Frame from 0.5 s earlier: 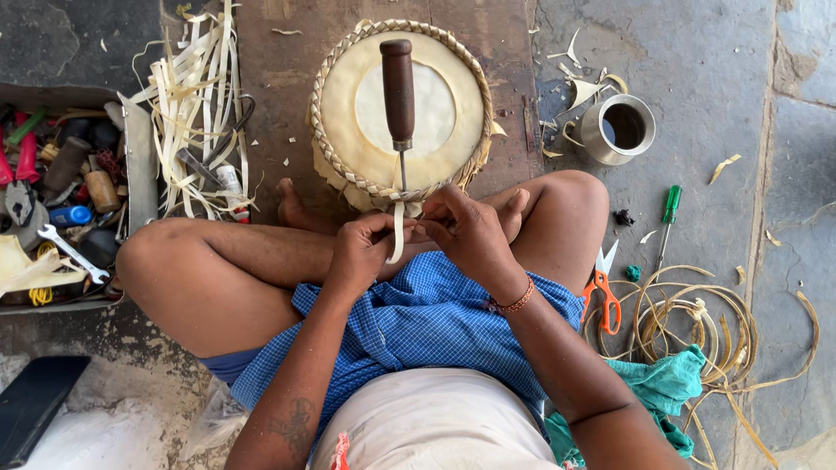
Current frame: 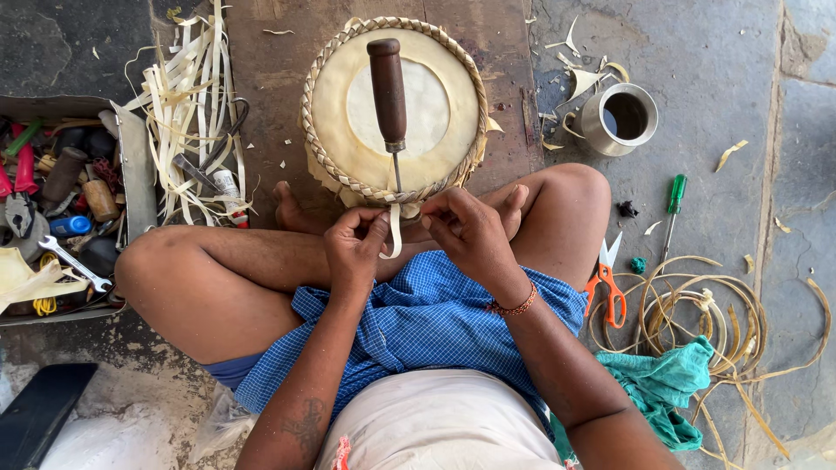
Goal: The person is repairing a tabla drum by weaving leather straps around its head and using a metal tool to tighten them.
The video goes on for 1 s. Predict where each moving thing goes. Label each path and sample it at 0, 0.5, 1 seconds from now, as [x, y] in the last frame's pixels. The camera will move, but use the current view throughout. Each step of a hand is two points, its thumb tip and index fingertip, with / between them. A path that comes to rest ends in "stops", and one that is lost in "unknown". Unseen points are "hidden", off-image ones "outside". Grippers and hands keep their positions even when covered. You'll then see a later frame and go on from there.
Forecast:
right hand: [423, 220]/[429, 208] [425, 227]/[428, 217] [411, 157]/[417, 146]

